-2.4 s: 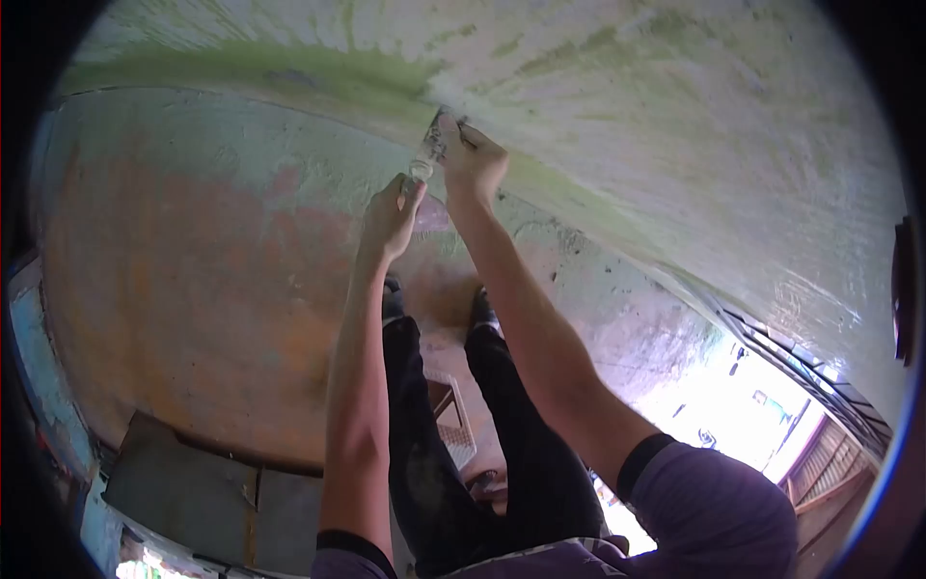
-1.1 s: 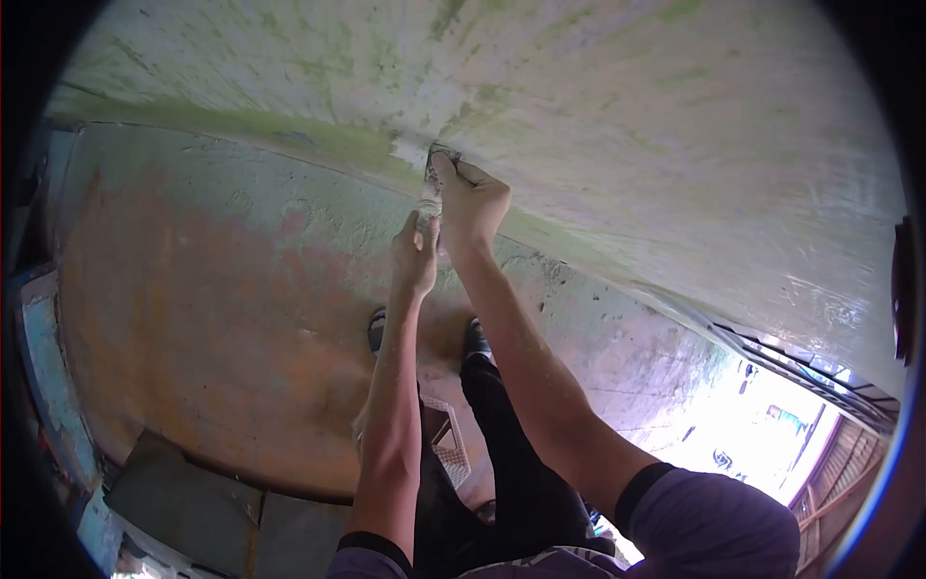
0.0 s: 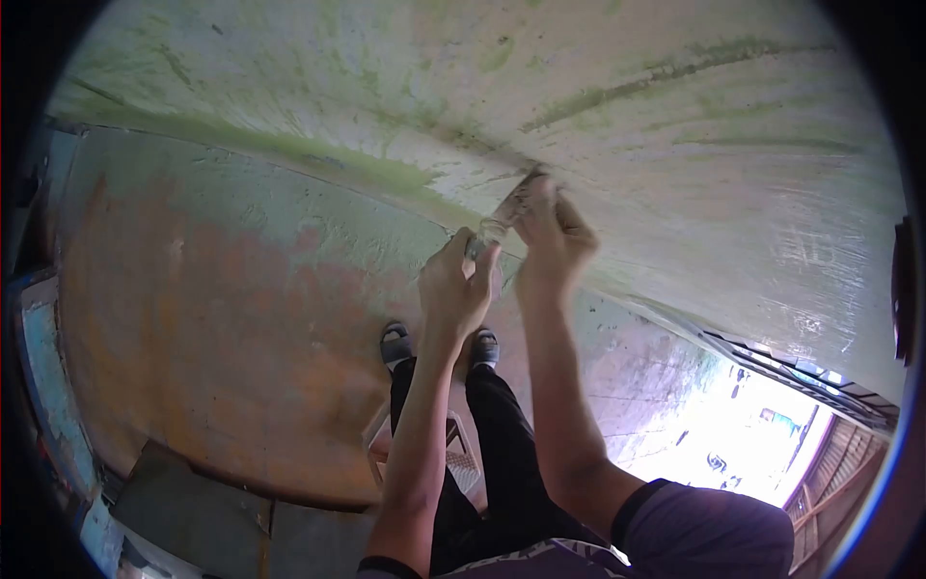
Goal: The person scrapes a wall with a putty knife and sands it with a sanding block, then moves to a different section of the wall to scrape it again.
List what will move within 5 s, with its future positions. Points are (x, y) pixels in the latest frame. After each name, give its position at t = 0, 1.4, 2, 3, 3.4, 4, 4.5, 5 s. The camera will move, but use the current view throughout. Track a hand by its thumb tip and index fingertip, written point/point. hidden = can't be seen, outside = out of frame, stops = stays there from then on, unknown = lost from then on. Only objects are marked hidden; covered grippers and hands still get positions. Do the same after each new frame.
metal putty knife: (498, 223) (854, 131) (633, 472) (669, 462) (515, 404) (445, 224) (447, 222) (461, 226)
reddish-brown sanding pad: hidden hidden (603, 523) (540, 538) (476, 427) (448, 257) hidden hidden
left hand: (490, 245)/(472, 256) (840, 232)/(685, 212) (636, 507)/(604, 492) (517, 550)/(515, 541) (474, 434)/(465, 419) (443, 249)/(432, 242) (443, 253)/(431, 251) (460, 260)/(446, 260)

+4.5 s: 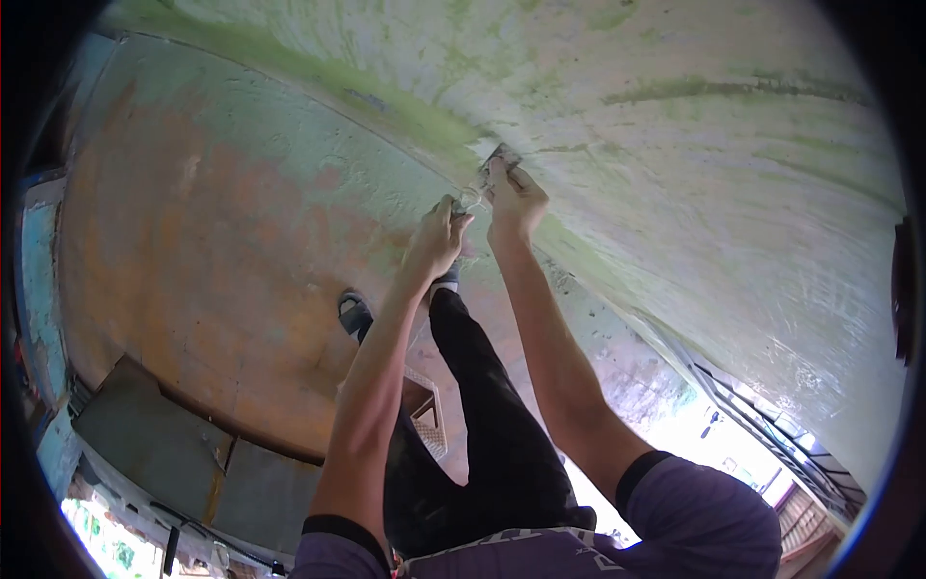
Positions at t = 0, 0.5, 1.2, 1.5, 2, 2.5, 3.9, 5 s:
metal putty knife: (479, 185) (496, 191) (532, 209) (532, 261) (582, 491) (615, 497) (488, 326) (536, 287)
reddish-brown sanding pad: hidden hidden hidden hidden hidden (437, 497) (571, 306) (587, 251)
left hand: (467, 216)/(456, 211) (486, 225)/(471, 223) (527, 235)/(511, 229) (513, 279)/(493, 271) (339, 453)/(333, 435) (427, 504)/(431, 488) (476, 325)/(480, 310) (525, 285)/(536, 273)
right hand: (497, 165)/(494, 177) (532, 166)/(522, 177) (559, 186)/(548, 195) (570, 242)/(551, 248) (629, 465)/(608, 467) (659, 467)/(640, 472) (580, 307)/(567, 300) (588, 256)/(586, 253)

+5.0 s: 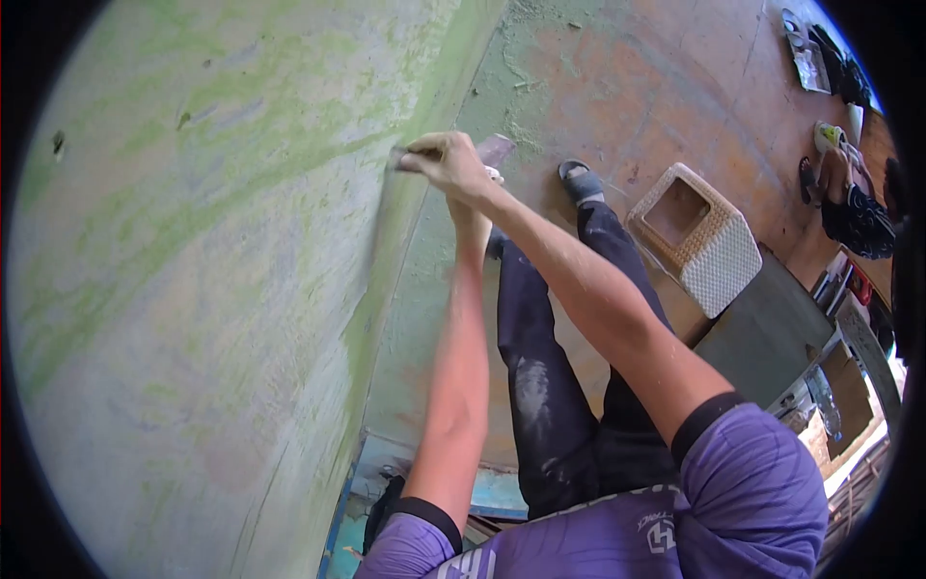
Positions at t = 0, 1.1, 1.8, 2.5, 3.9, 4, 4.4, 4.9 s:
metal putty knife: (492, 156) (470, 150) (468, 161) (476, 155) (496, 450) (507, 457) (516, 543) outside
reddish-brown sanding pad: (401, 159) (382, 170) (393, 176) (397, 157) (549, 501) (562, 512) (537, 553) (497, 530)
left hand: (488, 178)/(471, 163) (475, 177)/(459, 161) (463, 179)/(450, 164) (464, 176)/(456, 165) (530, 464)/(535, 444) (543, 473)/(546, 449) (538, 558)/(529, 547) (502, 535)/(493, 528)
right hand: (405, 160)/(406, 150) (381, 172)/(388, 161) (389, 180)/(392, 170) (392, 160)/(399, 150) (570, 517)/(554, 504) (571, 522)/(555, 514) (545, 544)/(536, 545) outside

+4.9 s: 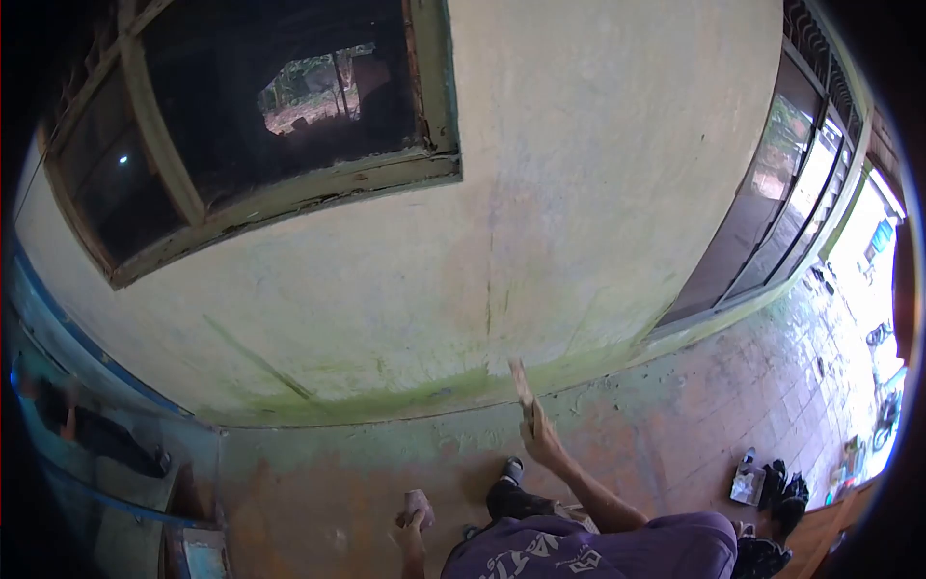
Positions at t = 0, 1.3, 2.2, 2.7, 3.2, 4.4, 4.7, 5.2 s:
metal putty knife: (524, 394) (486, 176) (573, 170) (621, 416) (707, 339) (752, 192) (733, 216) (727, 209)
reddish-brown sanding pad: (418, 508) (370, 390) (424, 314) (575, 155) (646, 238) (692, 391) (693, 400) (680, 437)
left hand: (421, 511)/(409, 509) (363, 383)/(364, 382) (427, 321)/(425, 317) (575, 179)/(582, 160) (654, 251)/(661, 244) (694, 386)/(687, 387) (695, 396)/(688, 394) (678, 435)/(671, 432)
right hand: (523, 425)/(536, 401) (486, 210)/(494, 186) (574, 204)/(578, 185) (624, 424)/(625, 417) (707, 350)/(710, 342) (752, 210)/(755, 194) (732, 234)/(736, 219) (728, 225)/(727, 218)

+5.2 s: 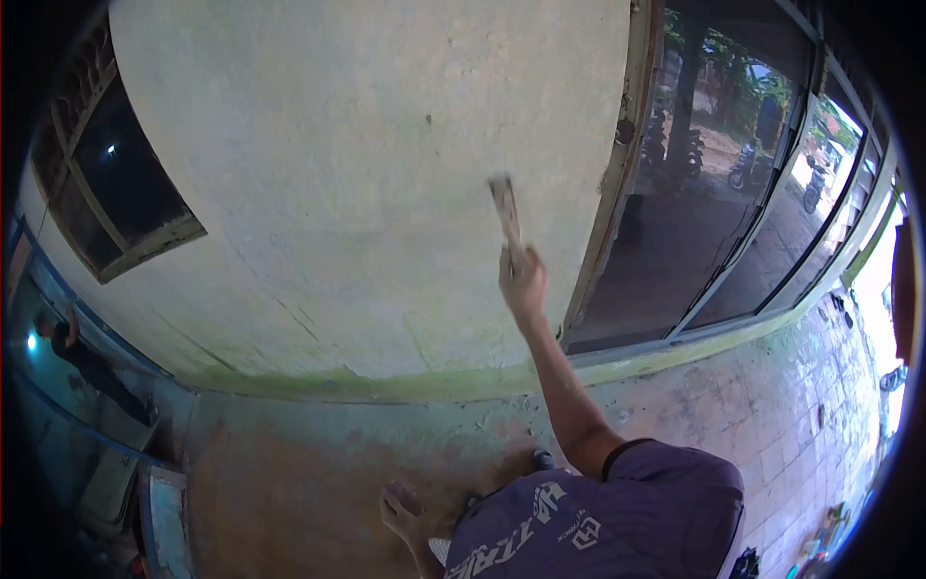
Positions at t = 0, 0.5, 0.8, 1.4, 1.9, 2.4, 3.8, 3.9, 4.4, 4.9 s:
metal putty knife: (509, 224) (508, 195) (530, 75) (643, 24) (641, 93) (537, 357) (509, 366) (495, 368) (503, 385) (495, 385)
reddish-brown sanding pad: (404, 498) (388, 511) (392, 506) (429, 462) (427, 456) (417, 498) (533, 480) (534, 478) (522, 444) hidden
left hand: (390, 494)/(397, 487) (391, 517)/(384, 503) (374, 492)/(387, 508) (409, 453)/(415, 454) (411, 464)/(415, 450) (411, 505)/(394, 496) (522, 471)/(526, 470) (525, 468)/(527, 468) (520, 435)/(516, 431) (497, 393)/(495, 396)
right hand: (507, 250)/(509, 239) (498, 224)/(505, 207) (528, 100)/(532, 90) (647, 43)/(647, 22) (646, 118)/(648, 99) (542, 369)/(547, 356) (509, 368)/(512, 369) (498, 369)/(501, 370) (496, 378)/(497, 378) (495, 372)/(495, 375)

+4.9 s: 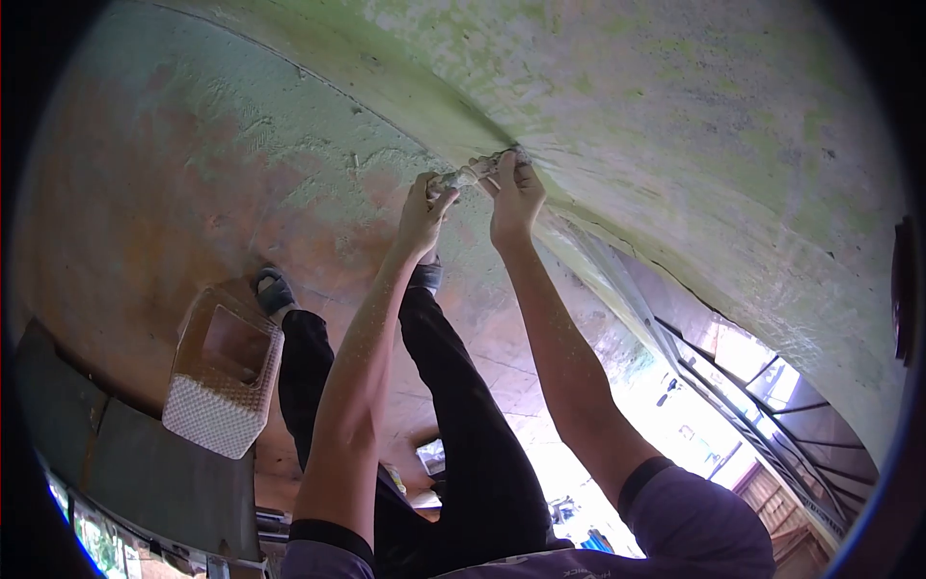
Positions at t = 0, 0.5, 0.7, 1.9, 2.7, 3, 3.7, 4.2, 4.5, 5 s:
metal putty knife: (472, 172) (476, 186) (486, 188) (488, 191) (459, 174) (463, 170) (452, 167) (463, 171) (471, 168) (451, 156)
left hand: (455, 189)/(443, 180) (457, 211)/(434, 204) (462, 212)/(437, 204) (469, 222)/(439, 219) (442, 207)/(415, 207) (442, 206)/(413, 204) (442, 200)/(412, 198) (449, 207)/(418, 201) (455, 203)/(427, 196) (438, 192)/(408, 180)
right hand: (507, 155)/(497, 158) (510, 163)/(501, 161) (520, 160)/(508, 160) (528, 166)/(514, 173) (488, 141)/(482, 147) (484, 133)/(477, 142) (481, 135)/(473, 159) (496, 141)/(488, 154) (506, 139)/(497, 150) (482, 116)/(473, 126)

